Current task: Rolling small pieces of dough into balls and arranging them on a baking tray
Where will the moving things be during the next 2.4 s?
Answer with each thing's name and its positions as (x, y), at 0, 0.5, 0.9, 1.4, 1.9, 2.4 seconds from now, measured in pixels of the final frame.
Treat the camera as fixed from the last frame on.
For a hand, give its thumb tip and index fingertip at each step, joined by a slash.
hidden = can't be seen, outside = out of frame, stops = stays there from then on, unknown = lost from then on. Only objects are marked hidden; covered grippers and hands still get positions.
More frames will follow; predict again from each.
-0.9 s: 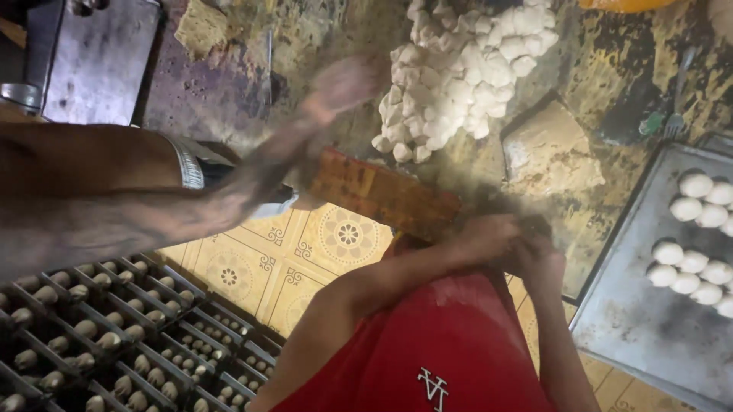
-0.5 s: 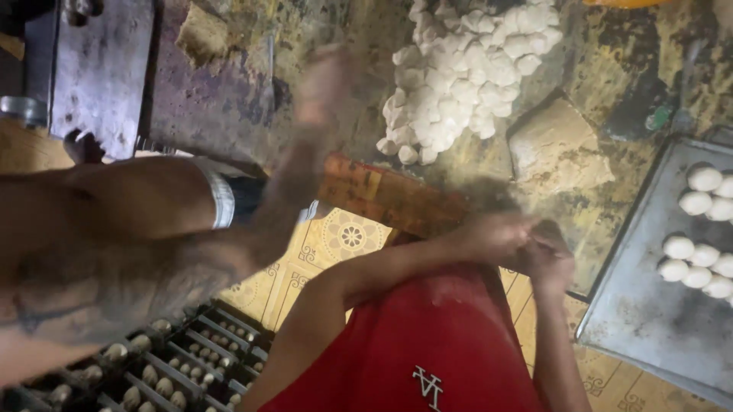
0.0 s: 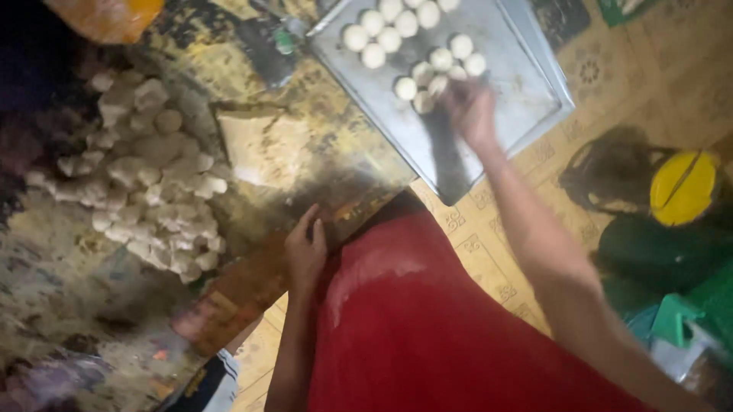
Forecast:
round white dough ball: hidden (458, 38) (430, 61) stops
small dough piece: hidden hidden hidden (271, 271) (282, 211) (278, 220)
left hand: (318, 222)/(316, 206) (296, 228)/(298, 220) (193, 268)/(186, 269) (281, 275)/(270, 263) (291, 217)/(288, 206) (289, 223)/(286, 207)
right hand: (444, 98)/(441, 95) (468, 64)/(464, 63) (348, 179)/(341, 171) (273, 190)/(281, 187) (292, 205)/(283, 197) (279, 222)/(273, 215)

